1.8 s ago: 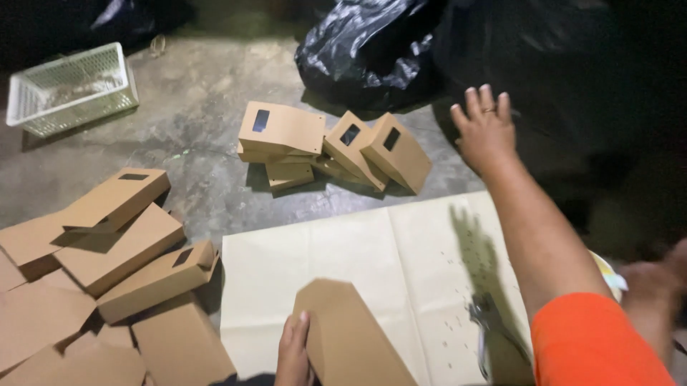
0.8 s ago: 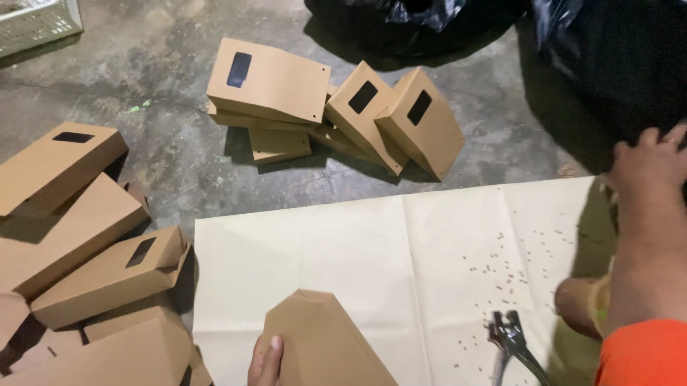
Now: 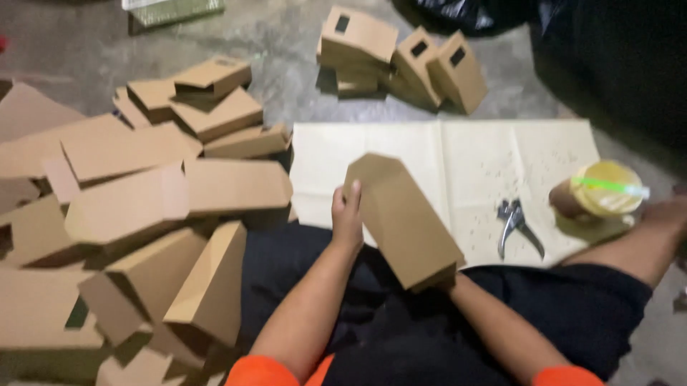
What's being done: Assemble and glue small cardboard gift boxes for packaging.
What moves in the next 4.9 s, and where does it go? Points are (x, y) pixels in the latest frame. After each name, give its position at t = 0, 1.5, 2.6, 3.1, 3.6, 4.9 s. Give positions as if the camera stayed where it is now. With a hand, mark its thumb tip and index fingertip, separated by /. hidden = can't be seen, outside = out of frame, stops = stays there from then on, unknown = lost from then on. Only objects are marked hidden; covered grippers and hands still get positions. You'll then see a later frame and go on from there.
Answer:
brown cardboard gift box with window: (404, 222) (407, 221) (419, 229) (416, 223) (474, 288) (481, 300)
yellow glue tub: (597, 193) (510, 197) (488, 210) stops
green glue brush: (610, 187) (522, 197) (499, 213) (513, 203) hidden (572, 243)
left hand: (358, 178)/(359, 182) (375, 179)/(374, 185) (406, 191)/(402, 197) (403, 194)/(401, 189) (450, 305)/(469, 258) (453, 315)/(475, 266)
right hand: (427, 258)/(426, 261) (540, 219)/(537, 213) (498, 219)/(496, 217) (511, 211)/(511, 213) unknown

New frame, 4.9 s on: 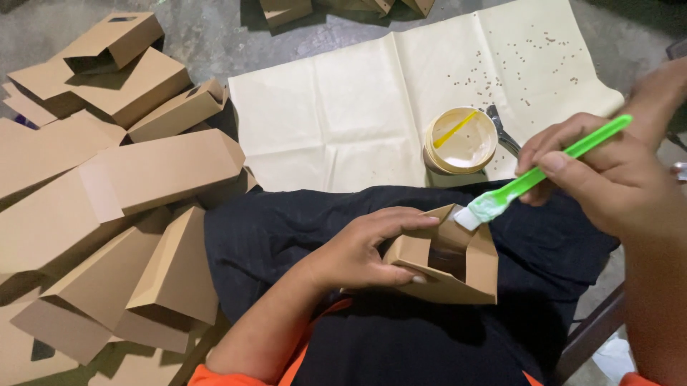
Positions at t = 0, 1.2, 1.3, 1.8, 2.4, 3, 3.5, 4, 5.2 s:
brown cardboard gift box with window: (445, 257) (441, 256) (439, 254) (437, 253) (420, 243) (411, 237) (416, 238) (407, 227) (449, 223)
green glue brush: (542, 173) (566, 161) (550, 167) (555, 166) (548, 182) (536, 180) (508, 170) (554, 96) (572, 150)
left hand: (418, 279)/(435, 221) (414, 276)/(429, 218) (413, 275)/(427, 218) (410, 272)/(423, 215) (399, 260)/(406, 206) (392, 251)/(391, 197) (393, 256)/(395, 202) (382, 246)/(376, 182) (438, 231)/(436, 183)
right hand: (555, 159)/(541, 162) (536, 136)/(525, 160) (527, 143)/(520, 169) (535, 163)/(525, 167) (544, 166)/(557, 166) (559, 154)/(568, 161) (507, 159)/(511, 151) (553, 82)/(537, 96) (663, 122)/(640, 120)

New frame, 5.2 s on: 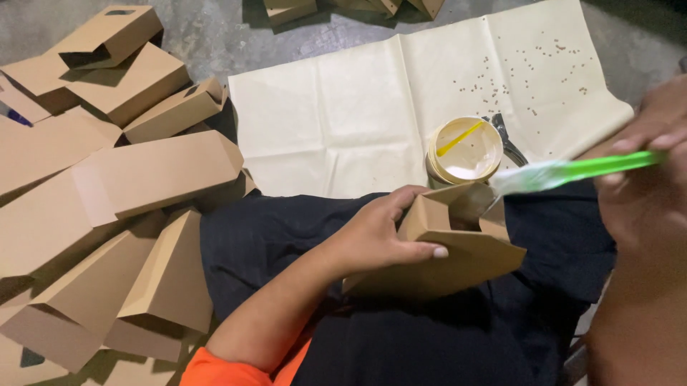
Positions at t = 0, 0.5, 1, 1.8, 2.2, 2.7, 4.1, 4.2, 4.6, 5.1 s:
brown cardboard gift box with window: (451, 244) (452, 254) (367, 183) (334, 178) (334, 180) (336, 180) (326, 177) (330, 179) stops
green glue brush: (580, 170) (586, 186) (577, 211) (536, 243) (531, 233) (536, 244) (536, 225) (528, 238) (500, 263) (510, 245)
left hand: (440, 254)/(439, 200) (438, 270)/(440, 209) (374, 214)/(386, 231) (378, 241)/(358, 257) (380, 250)/(337, 234) (375, 249)/(364, 255) (365, 239)/(362, 251) (352, 232)/(365, 241) (347, 232)/(348, 230) (345, 233)/(353, 234)
right hand: (678, 147)/(653, 143) outside/(669, 181) (645, 210)/(612, 257) (563, 225)/(545, 245) (577, 244)/(570, 238) (576, 248)/(580, 260) (583, 219)/(573, 227) (583, 239)/(576, 246) (529, 272)/(533, 263) (537, 241)/(540, 242)

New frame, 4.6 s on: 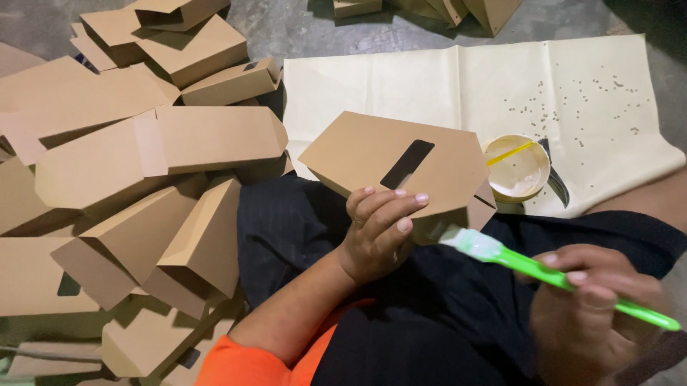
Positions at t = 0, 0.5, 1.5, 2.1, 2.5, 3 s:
brown cardboard gift box with window: (403, 175) (402, 173) (414, 177) (419, 171) (424, 176) (493, 240)
green glue brush: (558, 279) (569, 263) (586, 256) (579, 275) (625, 223) (605, 242)
left hand: (402, 225)/(412, 221) (402, 225)/(416, 226) (419, 225)/(414, 216) (425, 230)/(439, 227) (423, 237)/(442, 234) (476, 256)/(468, 153)
right hand: (591, 291)/(593, 284) (601, 263)/(603, 265) (651, 258)/(632, 261) (601, 277)/(599, 273) (652, 212)/(671, 213) (677, 270)/(633, 257)

